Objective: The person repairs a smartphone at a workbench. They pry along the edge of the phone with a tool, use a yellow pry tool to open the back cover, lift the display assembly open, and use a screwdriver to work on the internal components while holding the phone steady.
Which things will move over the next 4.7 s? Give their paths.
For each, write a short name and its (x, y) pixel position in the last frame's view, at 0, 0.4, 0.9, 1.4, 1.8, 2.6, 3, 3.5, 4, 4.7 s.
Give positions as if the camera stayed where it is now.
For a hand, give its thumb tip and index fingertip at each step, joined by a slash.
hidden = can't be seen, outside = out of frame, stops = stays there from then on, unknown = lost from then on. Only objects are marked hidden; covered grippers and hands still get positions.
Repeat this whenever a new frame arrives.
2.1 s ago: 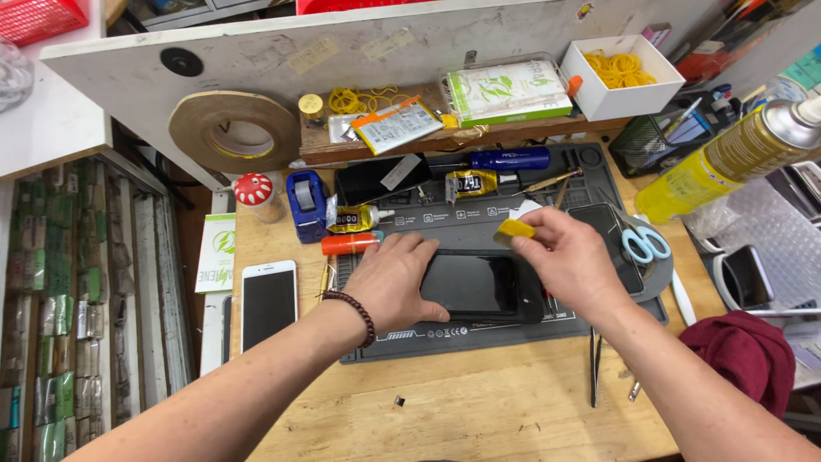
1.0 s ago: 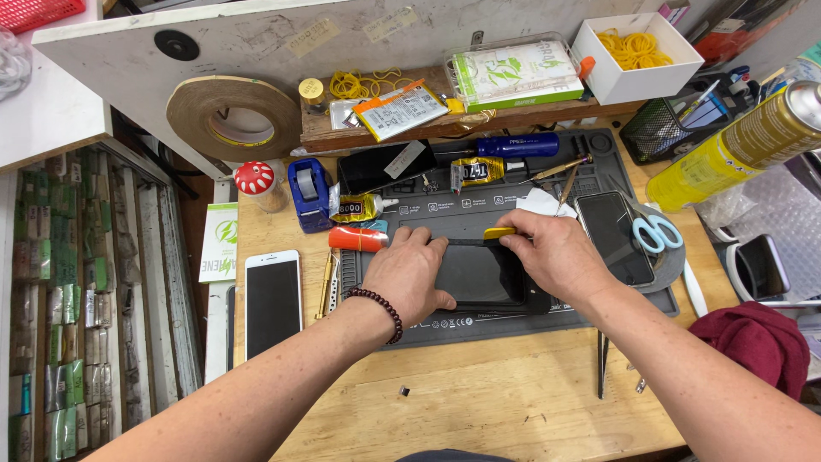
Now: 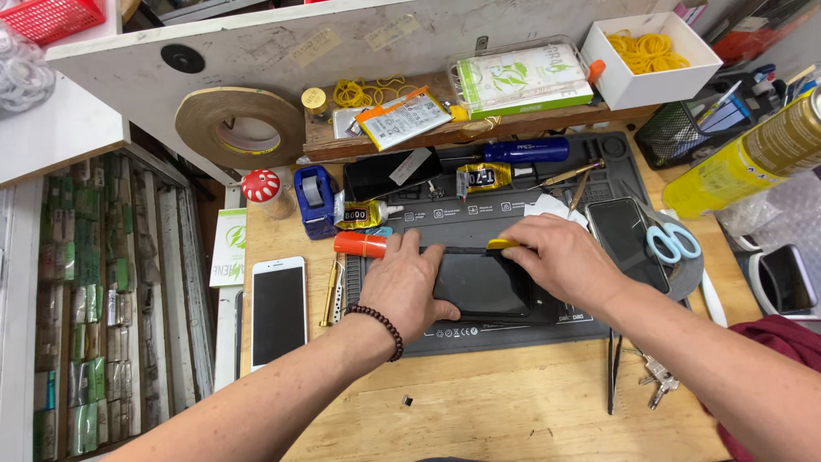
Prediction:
black smartphone: (472, 284) (463, 276) (454, 254) (450, 266) (448, 260) (427, 249) (427, 252) (443, 267) (443, 272) (449, 274)
yellow-handled pry blade: (502, 244) (481, 229) (471, 225) (468, 227) (466, 233) (414, 241) (414, 241) (435, 228) (473, 243) (482, 252)
left hand: (453, 319)/(437, 258) (445, 312)/(424, 261) (426, 266)/(413, 226) (415, 269)/(412, 254) (421, 268)/(418, 245) (410, 256)/(409, 237) (409, 257)/(404, 245) (410, 269)/(408, 255) (419, 242)/(404, 261) (426, 246)/(411, 260)
right hand: (506, 253)/(502, 238) (485, 242)/(484, 227) (485, 238)/(479, 221) (472, 245)/(472, 233) (470, 247)/(465, 231) (432, 250)/(420, 234) (431, 246)/(422, 234) (437, 246)/(437, 229) (479, 256)/(476, 240) (484, 266)/(482, 245)

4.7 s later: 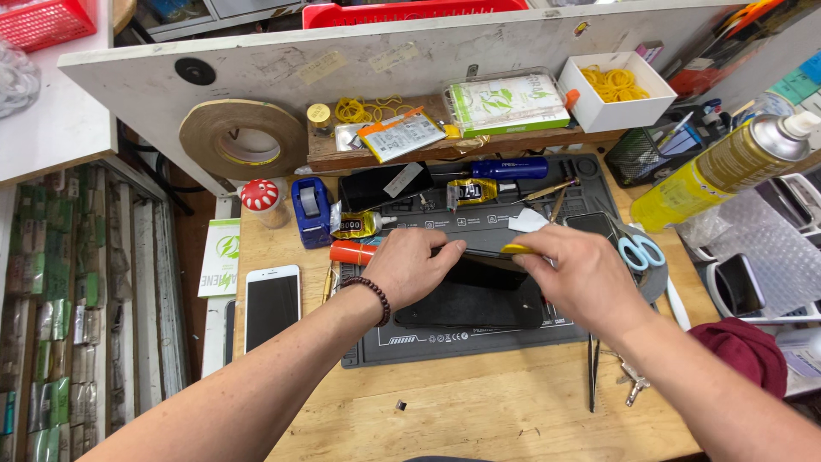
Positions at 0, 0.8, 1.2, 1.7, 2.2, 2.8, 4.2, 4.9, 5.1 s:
black smartphone: (482, 271) (494, 218) (475, 254) (469, 258) (471, 256) (468, 256) (475, 261) stops
yellow-handled pry blade: (516, 249) (526, 244) (501, 257) (498, 235) (496, 234) (491, 232) (510, 216) (495, 222) (492, 221)
left hand: (463, 244)/(444, 259) (453, 223)/(474, 233) (459, 219)/(472, 234) (442, 225)/(458, 242) (445, 222)/(459, 238) (444, 218)/(456, 236) (444, 237)/(446, 243) (448, 233)/(451, 238) (447, 232)/(451, 238)
right hand: (518, 261)/(516, 243) (536, 252)/(517, 226) (506, 268)/(504, 256) (509, 241)/(500, 226) (507, 241)/(499, 227) (503, 239)/(494, 224) (510, 227)/(508, 206) (496, 230)/(491, 212) (496, 231)/(490, 214)

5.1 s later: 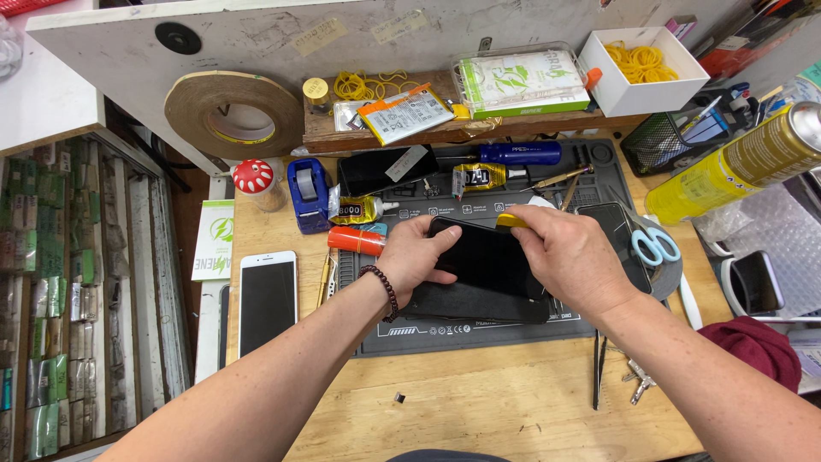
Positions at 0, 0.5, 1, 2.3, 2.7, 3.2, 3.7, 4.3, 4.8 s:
black smartphone: (488, 257) (478, 250) (469, 246) (452, 258) (469, 257) (491, 234) (501, 229) (503, 236) (507, 238)
yellow-handled pry blade: (511, 221) (491, 225) (466, 209) (433, 214) (467, 199) (575, 159) (526, 177) stops
left hand: (458, 229)/(461, 235) (455, 223)/(458, 229) (452, 219)/(455, 224) (446, 239)/(451, 239) (448, 245)/(454, 227) (505, 198)/(501, 196) (522, 194)/(519, 188) (528, 199)/(522, 193) (529, 203)/(527, 201)
right hand: (514, 232)/(509, 213) (511, 233)/(495, 217) (478, 216)/(471, 199) (449, 221)/(439, 206) (464, 212)/(463, 193) (568, 173)/(573, 151) (545, 185)/(537, 163) (550, 194)/(539, 170) (545, 187)/(537, 167)

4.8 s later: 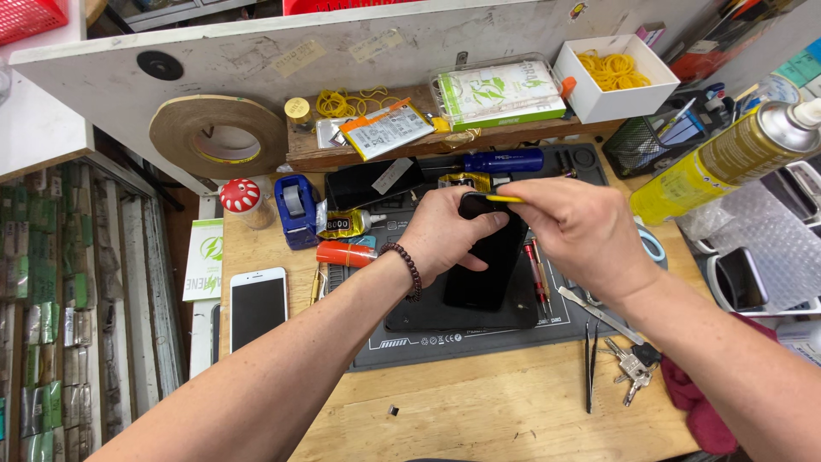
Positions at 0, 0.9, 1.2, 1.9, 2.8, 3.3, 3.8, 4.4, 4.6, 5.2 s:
black smartphone: (488, 253) (507, 270) (477, 298) (465, 262) (468, 246) (472, 268) (480, 262) (481, 261) (485, 255) (488, 240)
yellow-handled pry blade: (503, 199) (529, 201) (533, 261) (547, 264) (499, 223) (524, 211) (521, 218) (520, 217) (524, 210) (533, 200)
black rectangular pad: (459, 302) (459, 302) (469, 315) (476, 283) (468, 269) stops
left hand: (506, 219)/(505, 216) (536, 274)/(484, 213) (499, 296)/(499, 268) (461, 318)/(451, 229) (448, 273)/(460, 213) (458, 301)/(462, 235) (467, 296)/(467, 229) (467, 294)/(468, 226) (468, 285)/(469, 228) (463, 252)/(463, 213)
right hand: (518, 204)/(509, 185) (532, 225)/(528, 226) (533, 274)/(523, 265) (544, 272)/(531, 269) (517, 228)/(506, 211) (523, 223)/(517, 204) (523, 229)/(516, 213) (522, 227)/(515, 213) (526, 221)/(519, 205) (536, 213)/(532, 191)

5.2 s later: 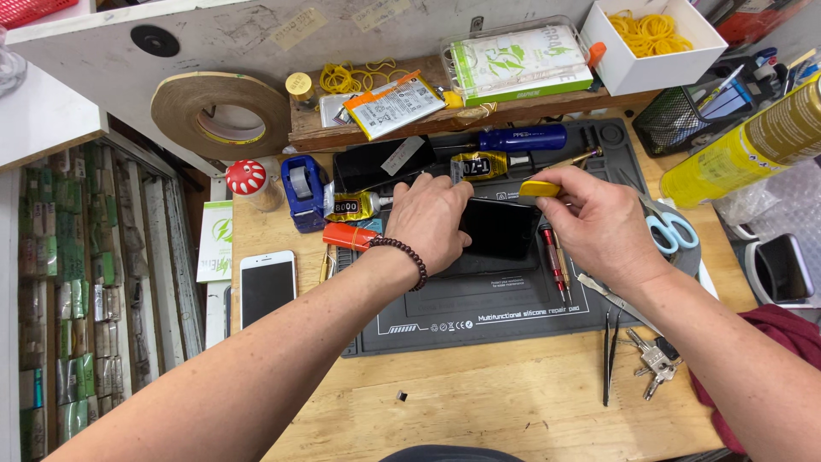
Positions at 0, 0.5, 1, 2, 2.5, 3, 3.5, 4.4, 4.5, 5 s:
black smartphone: (490, 230) (487, 232) (484, 229) (483, 231) (480, 241) (458, 259) (457, 249) (451, 244) (455, 229) (451, 231)
yellow-handled pry blade: (538, 189) (520, 205) (501, 207) (494, 221) (479, 202) (485, 218) (481, 207) (463, 223) stops
white smartphone: (268, 294) (268, 294) (268, 294) (268, 294) (268, 294) (236, 331) (246, 319) stops
left hand: (463, 242)/(465, 202) (463, 245)/(463, 208) (462, 244)/(459, 210) (462, 248)/(457, 217) (452, 253)/(449, 222) (293, 270)/(239, 232) (277, 282)/(232, 240) (430, 217)/(421, 212) (434, 211)/(426, 208) (427, 191)/(421, 213)
right hand: (540, 203)/(537, 179) (539, 211)/(526, 192) (522, 210)/(507, 200) (511, 218)/(507, 217) (483, 215)/(484, 199) (484, 232)/(496, 220) (481, 221)/(489, 212) (473, 228)/(470, 216) (476, 232)/(468, 216) (469, 223)/(467, 216)

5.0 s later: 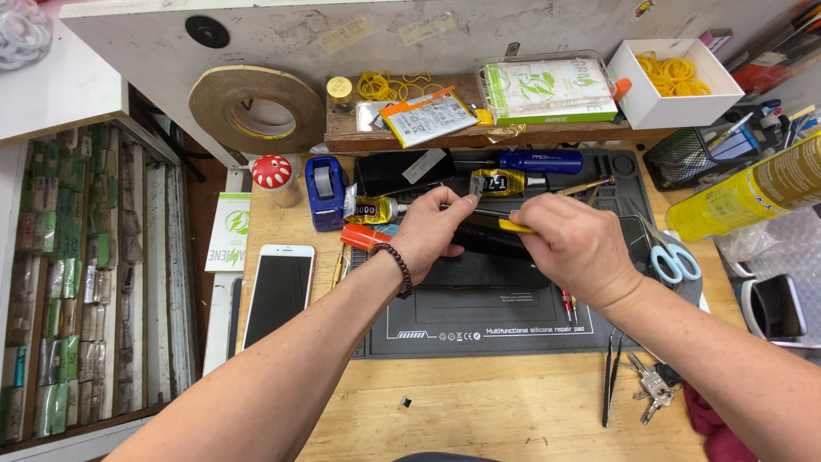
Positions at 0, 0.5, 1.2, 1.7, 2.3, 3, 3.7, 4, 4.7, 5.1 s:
black smartphone: (494, 236) (510, 244) (527, 228) (543, 214) (576, 233) (607, 266) (621, 323) (621, 343) (587, 270) (559, 249)
yellow-handled pry blade: (514, 226) (517, 211) hidden hidden (633, 309) (633, 309) (633, 309) (633, 307) (634, 301) (635, 298)
left hand: (476, 198)/(466, 217) (487, 215)/(473, 228) (485, 212)/(475, 226) (544, 251)/(558, 176) (584, 273)/(587, 174) (625, 329)/(646, 191) (626, 380)/(689, 298) (627, 399)/(699, 329) (608, 303)/(620, 208) (569, 238)/(559, 182)
right hand: (521, 228)/(521, 221) (512, 232)/(523, 230) (606, 210)/(581, 215) (519, 254)/(531, 157) (593, 239)/(578, 207) (635, 219)/(627, 221) (643, 246)/(638, 249) (598, 249)/(594, 252) (594, 235)/(584, 253) (580, 276)/(576, 256)

